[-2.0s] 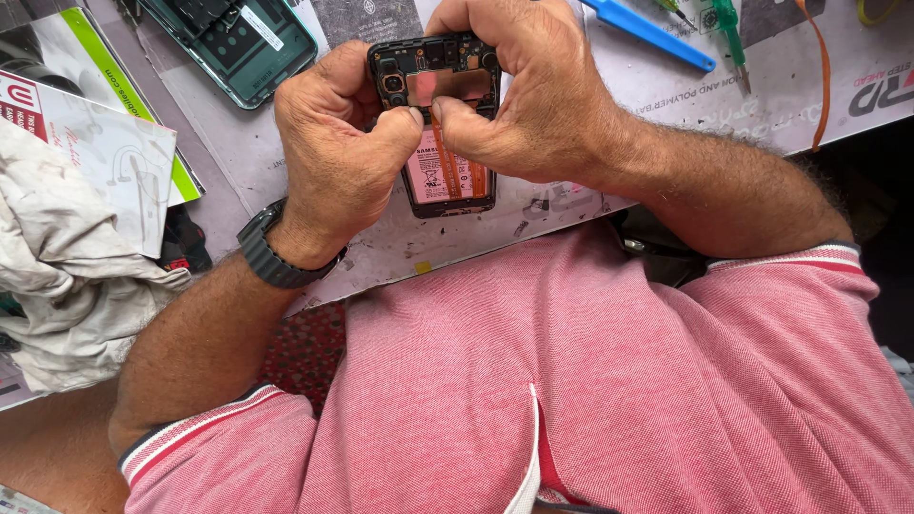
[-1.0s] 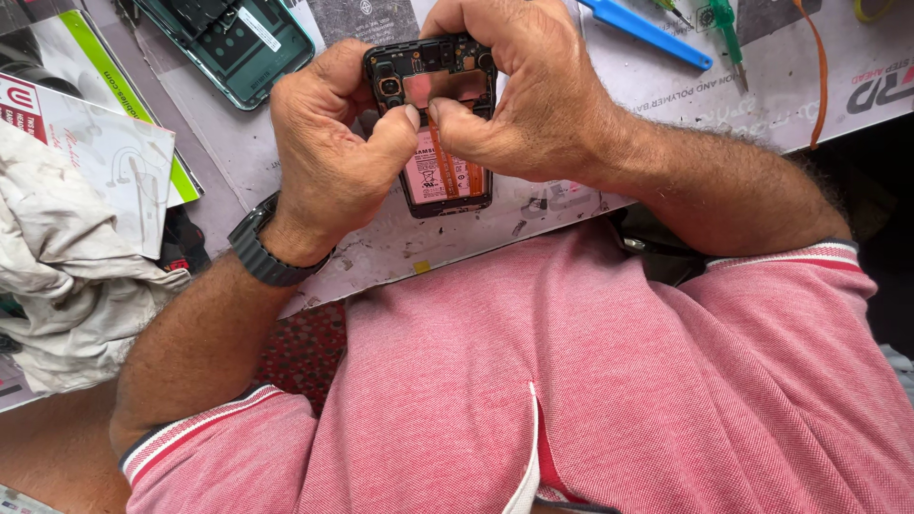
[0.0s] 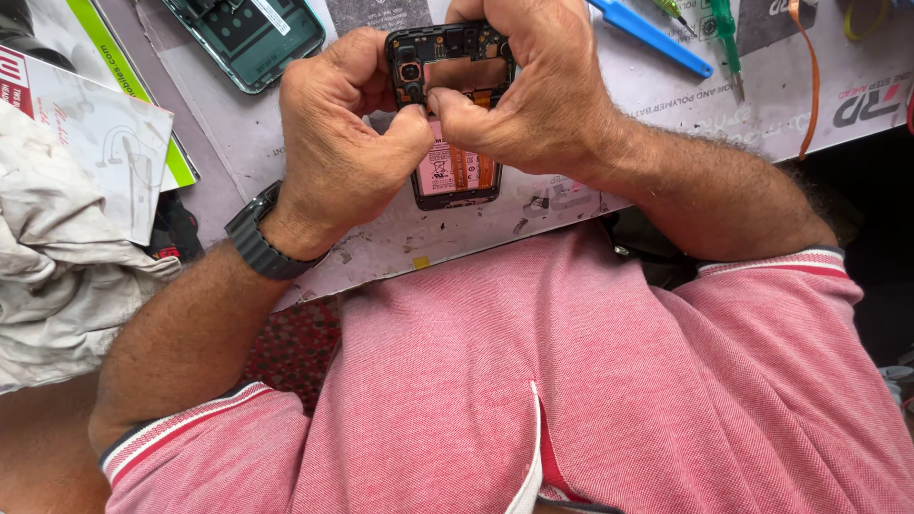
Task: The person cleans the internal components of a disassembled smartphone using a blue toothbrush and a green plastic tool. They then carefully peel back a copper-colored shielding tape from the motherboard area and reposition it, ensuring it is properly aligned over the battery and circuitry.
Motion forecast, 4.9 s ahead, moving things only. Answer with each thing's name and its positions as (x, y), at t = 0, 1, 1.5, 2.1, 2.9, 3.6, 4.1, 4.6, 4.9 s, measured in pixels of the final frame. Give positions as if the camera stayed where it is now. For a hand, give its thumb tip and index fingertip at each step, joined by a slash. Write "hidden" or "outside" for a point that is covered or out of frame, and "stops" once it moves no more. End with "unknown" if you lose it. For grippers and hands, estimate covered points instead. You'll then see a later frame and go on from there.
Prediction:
left hand: (422, 103)/(426, 82) (416, 95)/(418, 57) (422, 94)/(412, 78) (425, 85)/(413, 74) (425, 90)/(409, 36) (408, 108)/(379, 14) (426, 97)/(393, 21) (425, 94)/(395, 12) (426, 97)/(397, 14)
right hand: (456, 95)/(473, 44) (452, 95)/(460, 31) (465, 92)/(459, 45) (461, 91)/(454, 38) (465, 77)/(458, 53) (455, 92)/(461, 46) (459, 85)/(447, 51) (457, 86)/(463, 48) (451, 83)/(455, 52)

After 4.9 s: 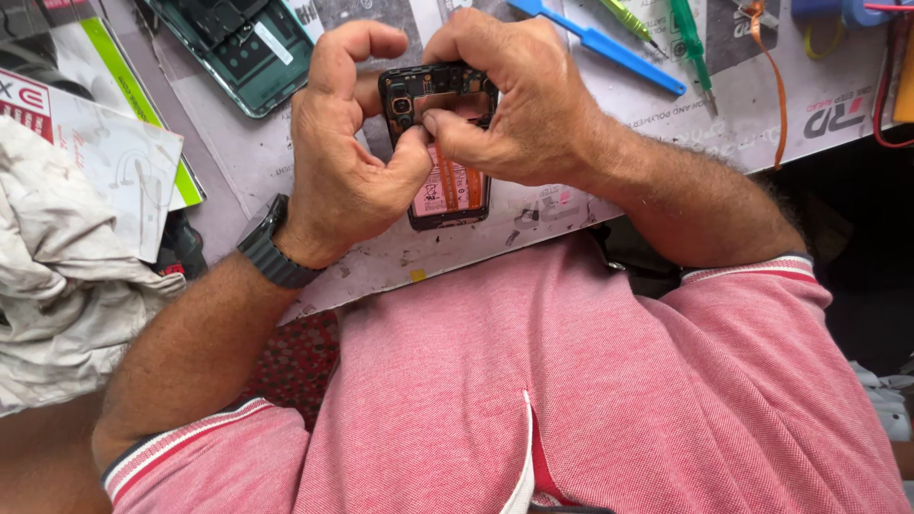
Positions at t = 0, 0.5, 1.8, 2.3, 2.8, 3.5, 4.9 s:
opened smartphone with exposed battery: (444, 147) (444, 145) (443, 142) (443, 135) (411, 120) (412, 123) (432, 125)
green utility knife: (504, 89) (504, 89) (504, 89) (504, 89) (504, 89) (567, 65) (493, 95)
left hand: (416, 120)/(389, 46) (421, 120)/(390, 58) (374, 117)/(398, 43) (397, 113)/(414, 55) (376, 120)/(384, 41) (368, 101)/(402, 38) (418, 116)/(417, 51)
right hand: (439, 107)/(442, 79) (436, 103)/(444, 77) (462, 100)/(456, 72) (449, 86)/(458, 49) (547, 95)/(566, 74) (553, 71)/(565, 52) (471, 111)/(475, 66)

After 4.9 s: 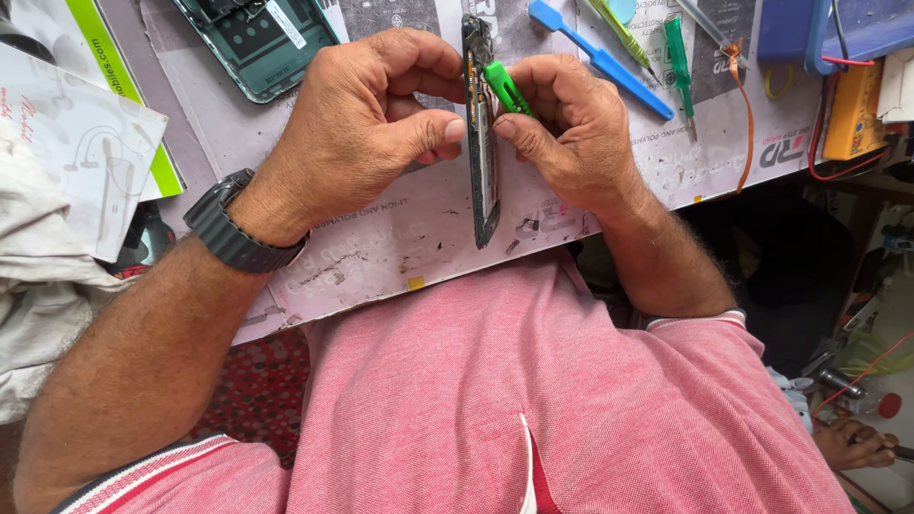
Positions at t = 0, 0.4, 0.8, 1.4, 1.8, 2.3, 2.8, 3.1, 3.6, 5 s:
opened smartphone with exposed battery: (481, 131) (466, 125) (460, 123) (458, 125) (457, 130) (456, 132) (457, 132) (456, 132) (453, 132) (445, 138)
green utility knife: (523, 110) (522, 110) (561, 94) (523, 152) (519, 152) (521, 151) (520, 152) (517, 152) (514, 154) (604, 114)
blue toothbrush: (603, 60) (603, 60) (603, 60) (603, 60) (603, 60) (603, 60) (603, 60) (603, 60) (603, 60) (648, 64)
left hand: (471, 121)/(476, 58) (461, 113)/(457, 39) (453, 111)/(452, 37) (434, 110)/(450, 47) (437, 113)/(455, 47) (438, 113)/(456, 50) (440, 113)/(456, 52) (441, 114)/(456, 52) (433, 109)/(452, 53) (447, 107)/(439, 67)
right hand: (498, 123)/(506, 80) (500, 122)/(506, 81) (522, 95)/(547, 60) (493, 167)/(505, 110) (491, 169)/(500, 111) (491, 166)/(500, 113) (492, 163)/(498, 115) (491, 164)/(496, 113) (487, 168)/(493, 118) (619, 77)/(635, 58)

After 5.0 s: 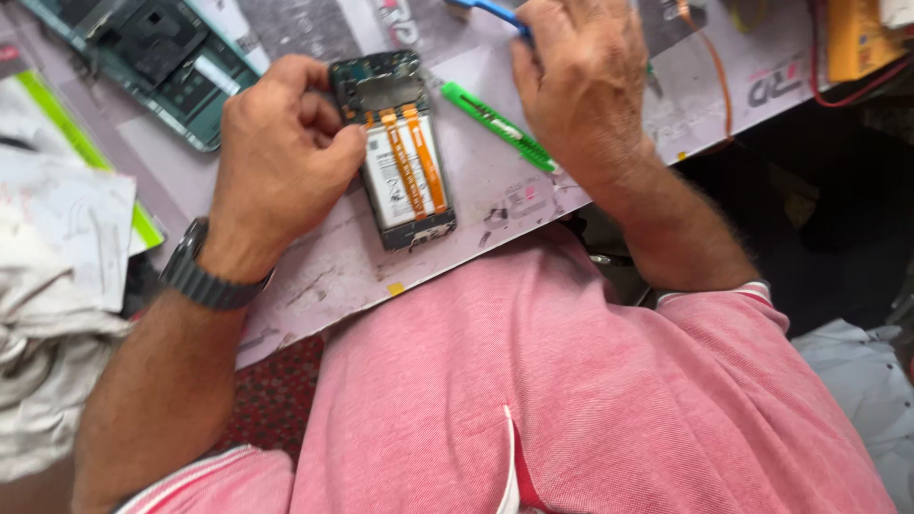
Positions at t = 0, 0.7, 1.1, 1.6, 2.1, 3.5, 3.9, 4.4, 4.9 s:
opened smartphone with exposed battery: (396, 150) (377, 92) (377, 92) (377, 92) (377, 92) (377, 92) (355, 100) (370, 93) (399, 89)
blue toothbrush: (530, 31) outside outside outside outside (408, 115) (425, 118) (419, 10) outside
left hand: (357, 121)/(342, 88) outside outside outside outside (334, 111)/(249, 44) (335, 74)/(311, 72) (353, 65)/outside (380, 56)/outside
right hand: (527, 51)/(532, 29) outside outside outside outside (395, 162)/(381, 71) (400, 170)/(391, 68) (393, 46)/(395, 2) (386, 13)/outside

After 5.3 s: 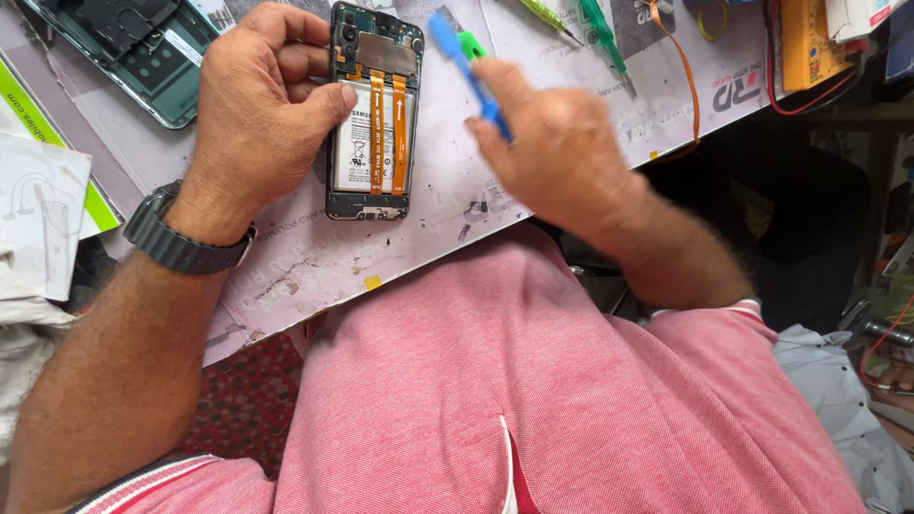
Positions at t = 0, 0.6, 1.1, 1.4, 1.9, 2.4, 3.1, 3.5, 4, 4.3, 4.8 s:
opened smartphone with exposed battery: (374, 114) (380, 112) (385, 118) (384, 119) (383, 119) (392, 117) (389, 121) (383, 119) (388, 119) (387, 122) (378, 120)
green utility knife: (490, 77) (501, 56) (445, 90) (436, 86) (436, 86) (438, 80) (466, 76) (449, 89) (442, 80) (441, 82) (436, 66)
left hand: (350, 90)/(336, 41) (351, 89)/(333, 43) (356, 87)/(336, 41) (360, 88)/(340, 41) (359, 84)/(340, 38) (345, 76)/(344, 49) (345, 63)/(350, 60) (332, 62)/(342, 55) (333, 62)/(349, 56) (344, 71)/(351, 64) (343, 60)/(342, 50)
right hand: (469, 121)/(479, 71) (491, 65)/(502, 39) (442, 111)/(436, 83) (436, 108)/(428, 81) (437, 105)/(428, 80) (442, 101)/(433, 76) (467, 95)/(467, 69) (455, 109)/(450, 82) (441, 99)/(439, 74) (443, 101)/(440, 76) (431, 89)/(429, 57)

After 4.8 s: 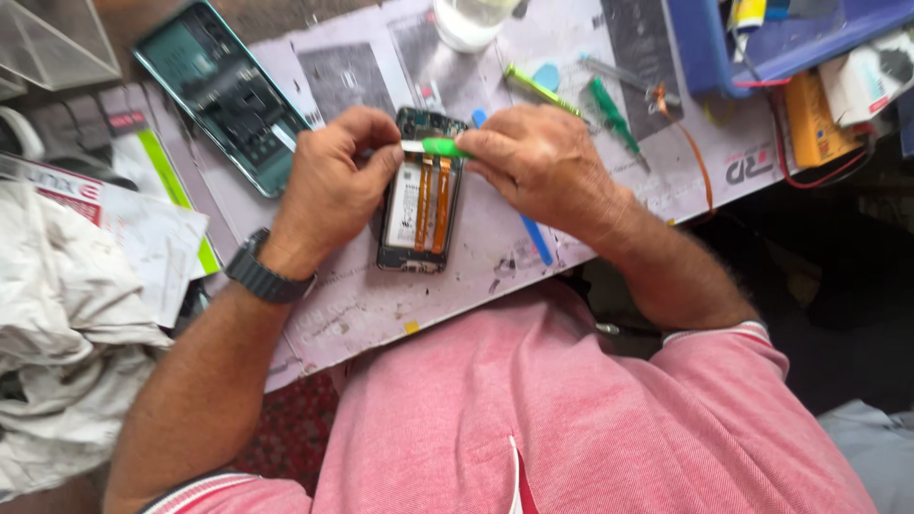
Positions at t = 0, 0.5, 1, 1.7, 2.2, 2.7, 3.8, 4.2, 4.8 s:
green utility knife: (470, 151) (478, 153) (469, 151) (467, 151) (503, 150) (545, 146) (545, 146) (545, 146) hidden
blue toothbrush: (514, 190) (514, 190) (514, 190) (514, 190) (514, 190) (506, 176) (489, 159) (482, 156) (468, 119)
left hand: (399, 148)/(399, 140) (407, 140)/(408, 134) (383, 137)/(393, 132) (391, 137)/(398, 135) stops
right hand: (466, 167)/(465, 145) (473, 166)/(472, 145) (470, 165)/(468, 145) (471, 162)/(468, 146) (504, 165)/(505, 147) (513, 186)/(524, 161) (496, 169)/(482, 139) (497, 157)/(476, 149) (511, 124)/(477, 119)

